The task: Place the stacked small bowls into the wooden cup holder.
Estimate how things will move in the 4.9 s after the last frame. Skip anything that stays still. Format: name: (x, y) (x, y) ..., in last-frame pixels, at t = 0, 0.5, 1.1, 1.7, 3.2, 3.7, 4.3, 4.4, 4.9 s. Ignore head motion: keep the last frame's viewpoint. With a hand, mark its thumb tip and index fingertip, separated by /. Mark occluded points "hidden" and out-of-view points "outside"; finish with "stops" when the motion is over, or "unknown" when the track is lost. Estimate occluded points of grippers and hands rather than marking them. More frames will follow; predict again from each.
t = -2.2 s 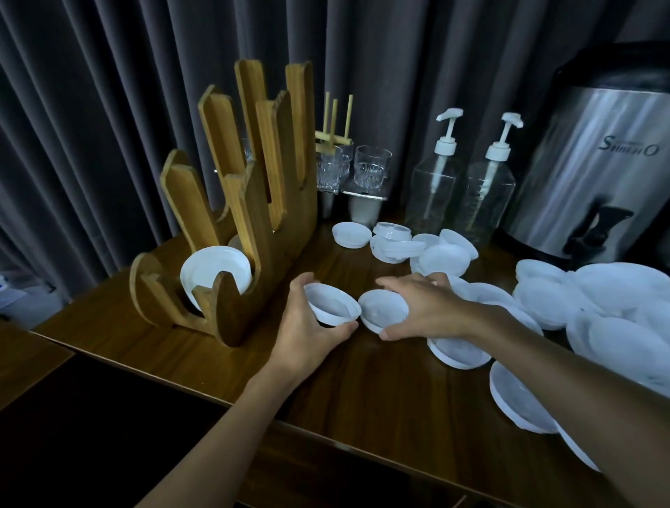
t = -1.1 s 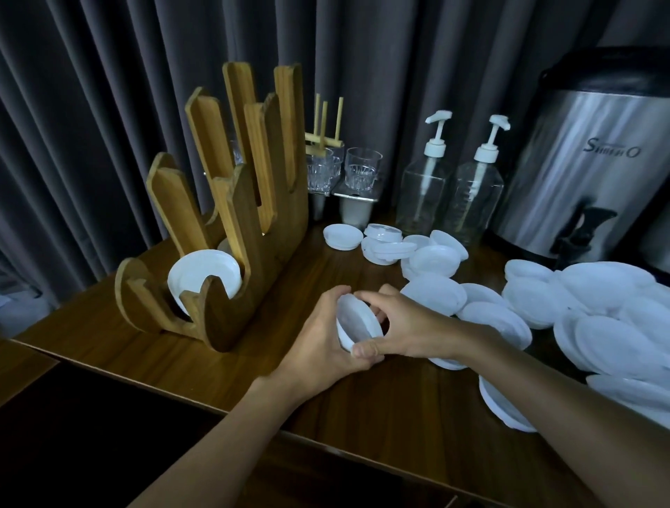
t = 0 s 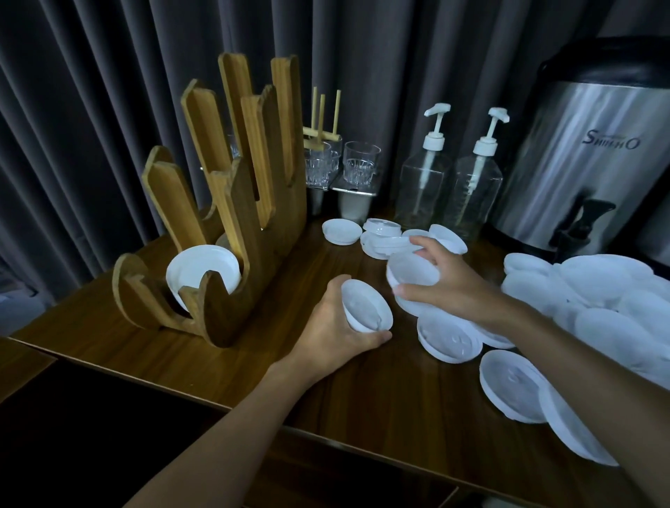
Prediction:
stack of small white bowls: (366, 307) (360, 304) (373, 309) (383, 305) (386, 314) (388, 311) (387, 320) (390, 315) (395, 320)
small white bowl: (412, 272) (366, 299) (381, 303) hidden hidden hidden hidden hidden hidden
small white bowl: (496, 334) (496, 334) (496, 334) (450, 328) (395, 309) hidden hidden hidden hidden
small white bowl: (449, 336) (449, 336) (449, 336) (449, 336) (449, 336) (451, 330) (411, 309) (403, 312) (412, 318)
left hand: (391, 337)/(352, 273) (390, 335)/(351, 272) (404, 339)/(368, 274) (406, 340)/(371, 275) (415, 348)/(384, 283) (413, 347)/(380, 277) (420, 352)/(392, 281) (420, 352)/(391, 280) (424, 357)/(397, 281)
right hand: (392, 289)/(405, 237) (350, 330)/(357, 261) (364, 321)/(366, 264) (432, 354)/(426, 290) (395, 317)/(398, 268) (436, 357)/(426, 287) (395, 326)/(401, 262) (386, 331)/(391, 265) (381, 334)/(392, 271)

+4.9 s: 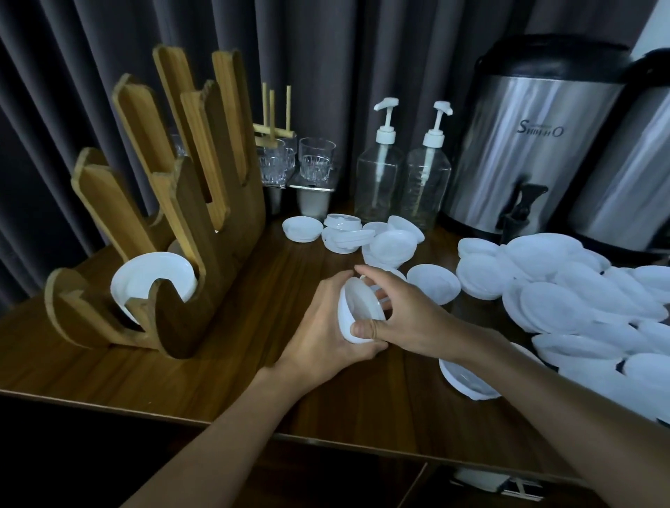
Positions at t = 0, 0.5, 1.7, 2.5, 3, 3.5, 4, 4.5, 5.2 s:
stack of small white bowls: (358, 311) (375, 316) (367, 315) (374, 318) (376, 318) (373, 321) (337, 291) (146, 224) (130, 242)
small white bowl: (468, 379) (476, 367) (388, 303) hidden hidden hidden hidden hidden hidden
small white bowl: (527, 355) (527, 355) (527, 355) (478, 363) (454, 356) (411, 321) (270, 290) hidden hidden
left hand: (387, 344)/(358, 273) (396, 353)/(371, 279) (395, 347)/(371, 276) (396, 354)/(374, 278) (398, 355)/(374, 279) (401, 357)/(378, 282) (368, 323)/(329, 248) (190, 249)/(113, 176) (126, 267)/(91, 210)
right hand: (345, 327)/(352, 264) (460, 397)/(423, 314) (371, 325)/(369, 262) (419, 363)/(401, 291) (436, 373)/(417, 305) (390, 332)/(396, 258) (333, 310)/(325, 254) (196, 286)/(164, 220) (180, 261)/(162, 239)

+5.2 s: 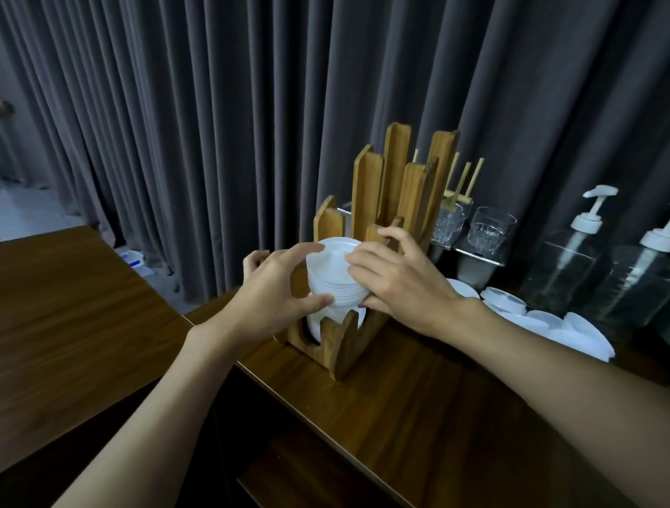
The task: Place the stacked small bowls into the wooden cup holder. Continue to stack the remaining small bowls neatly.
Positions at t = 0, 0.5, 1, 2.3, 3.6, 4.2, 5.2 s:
stack of small white bowls: (338, 272) (332, 291) (333, 294) (338, 295) stops
nested small white bowls: hidden hidden hidden (580, 395) (517, 369) (516, 368) (545, 381)
small white bowl: hidden hidden hidden (636, 418) (573, 393) (581, 387) (558, 379)
left hand: (334, 292)/(324, 242) (325, 313)/(323, 279) (323, 321)/(323, 287) (559, 420)/(544, 365) (530, 400)/(476, 322) (525, 399)/(482, 334) (553, 421)/(522, 350)
right hand: (364, 297)/(358, 276) (363, 309)/(349, 292) (358, 325)/(339, 281) (611, 441)/(629, 378) (536, 400)/(576, 373) (535, 404)/(591, 367) (538, 381)/(533, 346)

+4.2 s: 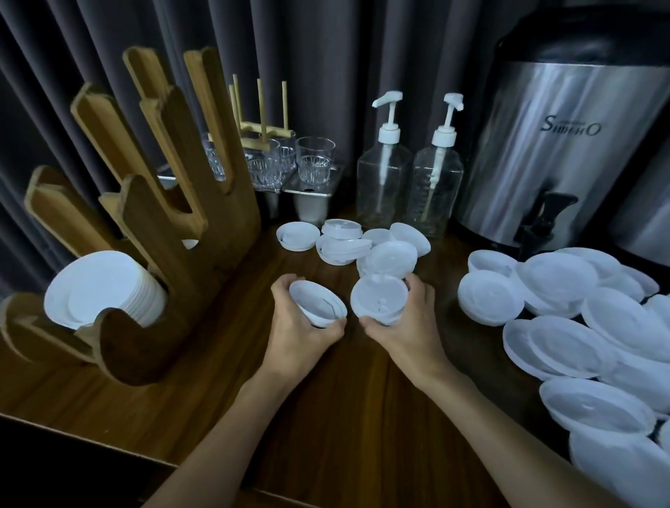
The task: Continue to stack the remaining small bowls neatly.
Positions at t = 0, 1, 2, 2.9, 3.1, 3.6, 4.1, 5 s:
nested small white bowls: (317, 303) (336, 308) (336, 306) (332, 294) (335, 294) (329, 294) (337, 297) (331, 293)
small white bowl: (379, 297) (345, 303) (343, 302) hidden hidden hidden hidden hidden
small white bowl: (390, 259) (390, 259) (390, 259) (397, 249) (386, 246) (338, 287) (344, 293) hidden
left hand: (346, 323)/(300, 275) (363, 336)/(331, 280) (370, 330)/(334, 269) (362, 312)/(313, 265) (365, 315)/(317, 265) (364, 316)/(324, 264) (370, 322)/(334, 261) (365, 311)/(318, 263)
right hand: (357, 323)/(397, 273) (338, 307)/(347, 270) (328, 311)/(335, 267) (387, 273)/(396, 225) (374, 264)/(383, 218) (339, 309)/(330, 258) (336, 320)/(322, 261) (390, 301)/(400, 241)

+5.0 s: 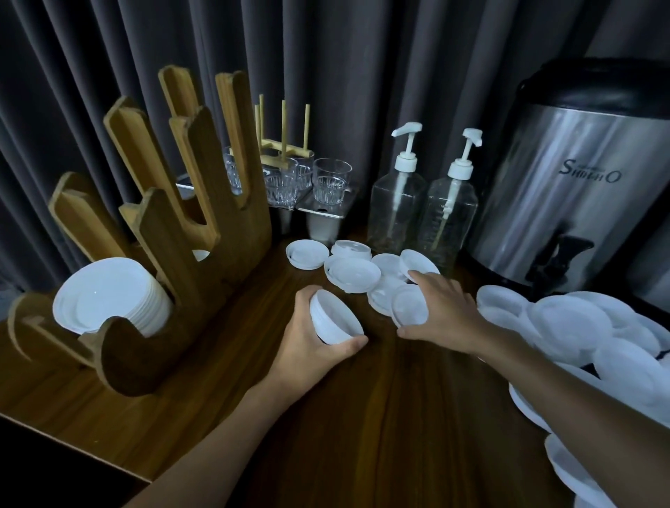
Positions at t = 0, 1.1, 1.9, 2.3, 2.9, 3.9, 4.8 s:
small white bowl: (409, 306) (349, 319) hidden hidden hidden hidden hidden
small white bowl: (383, 297) (383, 297) (382, 290) (387, 297) (391, 313) (349, 315) (350, 315)
left hand: (368, 341)/(325, 286) (375, 358)/(341, 288) (368, 345)/(334, 285) (369, 347)/(335, 284) (370, 348)/(337, 288) (372, 351)/(342, 289) (374, 352)/(345, 287)
right hand: (394, 331)/(409, 270) (338, 339)/(338, 274) (364, 299)/(379, 274) (378, 304)/(392, 280) (380, 338)/(384, 295) (341, 352)/(333, 288) (337, 329)/(338, 293)

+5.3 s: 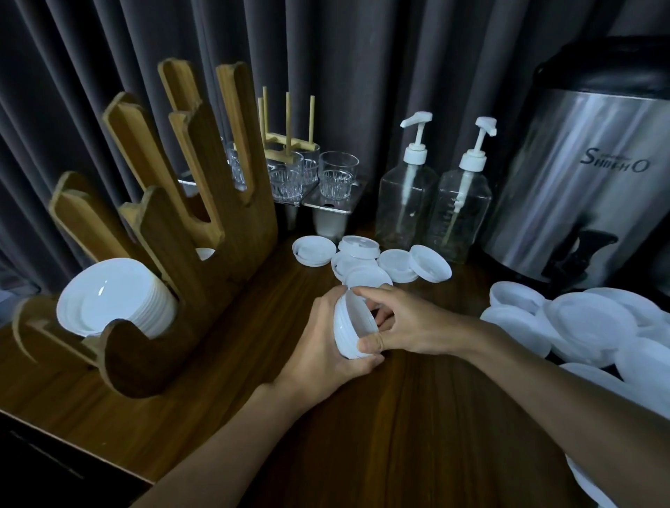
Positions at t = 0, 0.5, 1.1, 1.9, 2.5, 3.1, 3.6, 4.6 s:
nested small white bowls: (353, 326) (345, 315) (338, 309) (336, 313) (339, 316) (340, 316) (353, 304) (349, 304)
small white bowl: (368, 279) (368, 285) (371, 268) (344, 303) (342, 306) (343, 308) hidden hidden
small white bowl: (430, 263) (430, 263) (430, 263) (430, 263) (430, 263) (430, 263) (422, 258) (371, 293)
left hand: (383, 359)/(357, 287) (374, 346)/(341, 280) (365, 337)/(331, 279) (368, 341)/(337, 277) (370, 346)/(333, 282) (373, 346)/(339, 281) (381, 334)/(348, 273) (377, 331)/(348, 271)
right hand: (353, 344)/(345, 291) (361, 291)/(372, 265) (359, 288)/(371, 245) (353, 331)/(333, 273) (334, 316)/(330, 274) (338, 322)/(332, 277) (399, 269)/(423, 245) (364, 308)/(365, 260)

